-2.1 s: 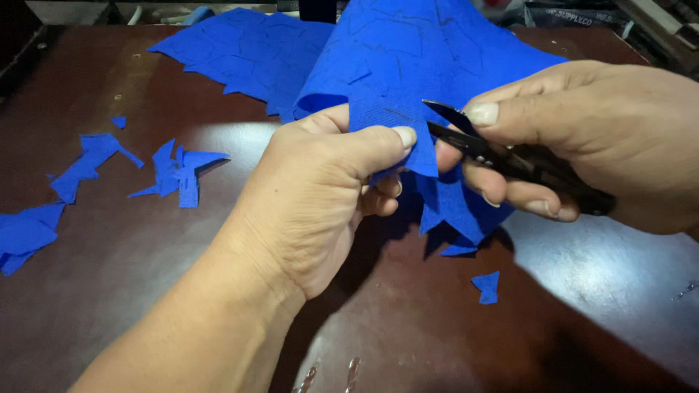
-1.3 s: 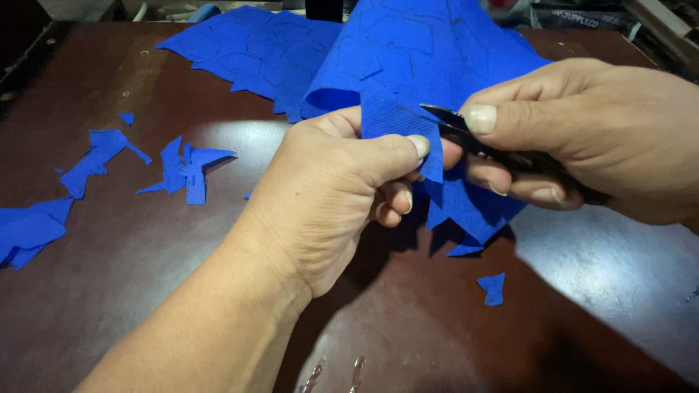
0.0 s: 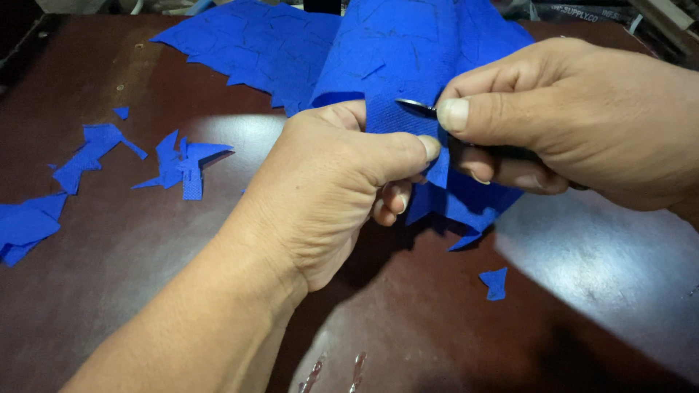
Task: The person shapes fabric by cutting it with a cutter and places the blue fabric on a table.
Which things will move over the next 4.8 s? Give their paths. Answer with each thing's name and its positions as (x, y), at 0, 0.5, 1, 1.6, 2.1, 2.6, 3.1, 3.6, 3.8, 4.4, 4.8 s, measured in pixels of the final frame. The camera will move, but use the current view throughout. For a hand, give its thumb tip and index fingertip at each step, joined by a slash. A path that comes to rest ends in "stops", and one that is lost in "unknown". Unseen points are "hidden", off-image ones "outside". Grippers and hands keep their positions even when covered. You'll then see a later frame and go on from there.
black thread snips: (497, 147) (496, 149) (497, 150) (492, 142) (490, 137) (503, 167) (496, 164) (481, 182) (472, 184) (472, 188) (471, 191)
large blue fabric sheet with traced outlines: (402, 63) (404, 60) (404, 65) (405, 67) (399, 60) (418, 86) stops
small pointed blue fabric piece: hidden hidden hidden hidden (426, 156) (376, 91) (399, 141) (400, 138) (399, 125) (400, 117) (412, 124)
left hand: (435, 148)/(416, 154) (438, 154)/(411, 167) (443, 165)/(411, 163) (447, 177)/(424, 170) (445, 181)/(417, 168) (388, 103)/(373, 80) (419, 151)/(410, 117) (399, 114)/(374, 127) (399, 104)/(377, 125) (398, 103)/(387, 116) (418, 116)/(402, 125)
right hand: (435, 116)/(478, 171) (432, 116)/(479, 178) (431, 123)/(470, 171) (420, 114)/(484, 174) (425, 119)/(490, 161) (480, 113)/(447, 157) (467, 99)/(440, 130) (478, 107)/(430, 150) (462, 118)/(425, 151) (460, 120)/(422, 167) (447, 124)/(411, 180)

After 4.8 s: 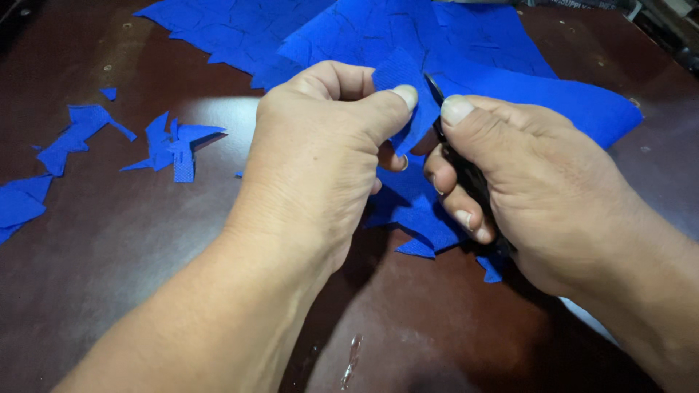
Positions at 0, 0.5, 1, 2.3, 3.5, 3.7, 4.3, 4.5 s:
black thread snips: (467, 169) (471, 164) (481, 172) (479, 174) (477, 174) (477, 176) (476, 176) (486, 162)
small pointed blue fabric piece: (407, 98) (417, 110) (414, 117) (414, 110) (415, 104) (416, 108) (418, 118) (398, 115)
left hand: (414, 90)/(398, 99) (420, 101)/(396, 117) (411, 106)/(389, 114) (419, 119)/(391, 109) (414, 104)/(400, 104) (415, 109)/(400, 109) (411, 122)/(400, 118) (390, 110)/(386, 90)
right hand: (444, 100)/(406, 159) (455, 93)/(442, 149) (462, 103)/(431, 150) (454, 104)/(433, 149) (454, 107)/(432, 149) (452, 108)/(431, 154) (447, 109)/(448, 157) (477, 92)/(434, 134)

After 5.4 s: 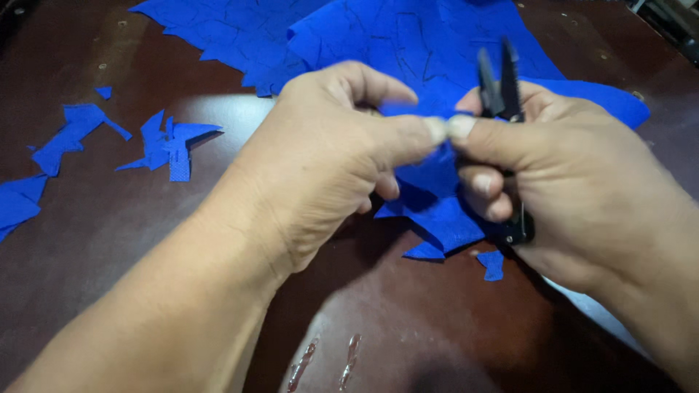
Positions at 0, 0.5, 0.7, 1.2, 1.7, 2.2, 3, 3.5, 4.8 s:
black thread snips: (506, 136) (481, 160) (466, 167) (462, 169) (461, 170) (462, 169) (466, 169) (461, 171) (462, 173)
small pointed blue fabric piece: (428, 142) (389, 89) (376, 76) (384, 71) (391, 73) (389, 74) (384, 74) (395, 74) (396, 81)
left hand: (440, 128)/(415, 116) (386, 84)/(360, 102) (372, 78)/(348, 90) (379, 67)/(352, 95) (389, 80)/(364, 106) (390, 79)/(365, 104) (384, 75)/(364, 100) (387, 81)/(364, 94) (389, 91)/(362, 91)
right hand: (448, 126)/(467, 111) (483, 74)/(422, 133) (450, 97)/(402, 138) (447, 105)/(408, 145) (447, 106)/(413, 147) (450, 105)/(413, 147) (449, 101)/(419, 146) (448, 102)/(408, 148) (443, 107)/(413, 150)

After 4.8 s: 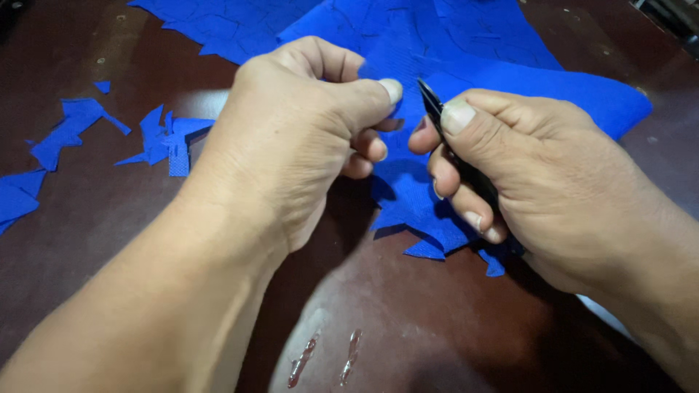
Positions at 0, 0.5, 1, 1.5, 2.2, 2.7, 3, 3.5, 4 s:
black thread snips: (465, 168) (456, 172) (455, 174) (454, 175) (452, 177) (458, 175) stops
small pointed blue fabric piece: (400, 74) (395, 85) (386, 77) (388, 77) (396, 75) (405, 73) stops
left hand: (393, 85)/(366, 84) (390, 83)/(365, 109) (371, 68)/(350, 99) (376, 66)/(349, 101) (384, 65)/(363, 95) (394, 79)/(380, 90) (396, 77)/(378, 91) (400, 85)/(378, 86) (403, 86)/(385, 84)
right hand: (447, 102)/(417, 145) (434, 117)/(408, 158) (432, 115)/(402, 161) (431, 116)/(403, 161) (426, 119)/(401, 166) (434, 112)/(407, 159) (433, 114)/(409, 158) (435, 112)/(412, 156) (435, 110)/(418, 163)

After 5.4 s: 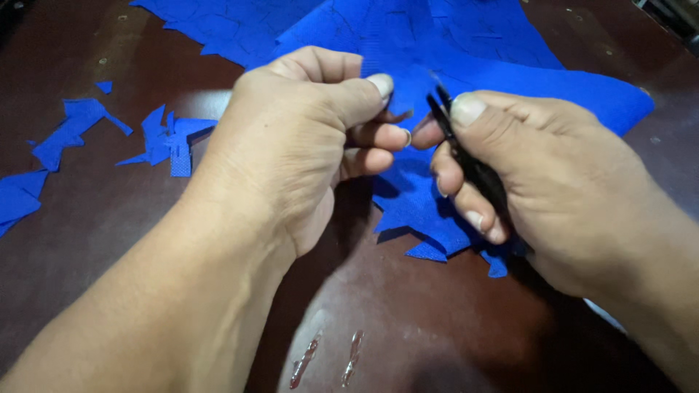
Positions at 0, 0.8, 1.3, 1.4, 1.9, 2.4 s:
left hand: (391, 83)/(365, 70) (389, 88)/(365, 100) (400, 93)/(376, 96) (394, 92)/(368, 91) (393, 88)/(363, 80) (396, 98)/(372, 90)

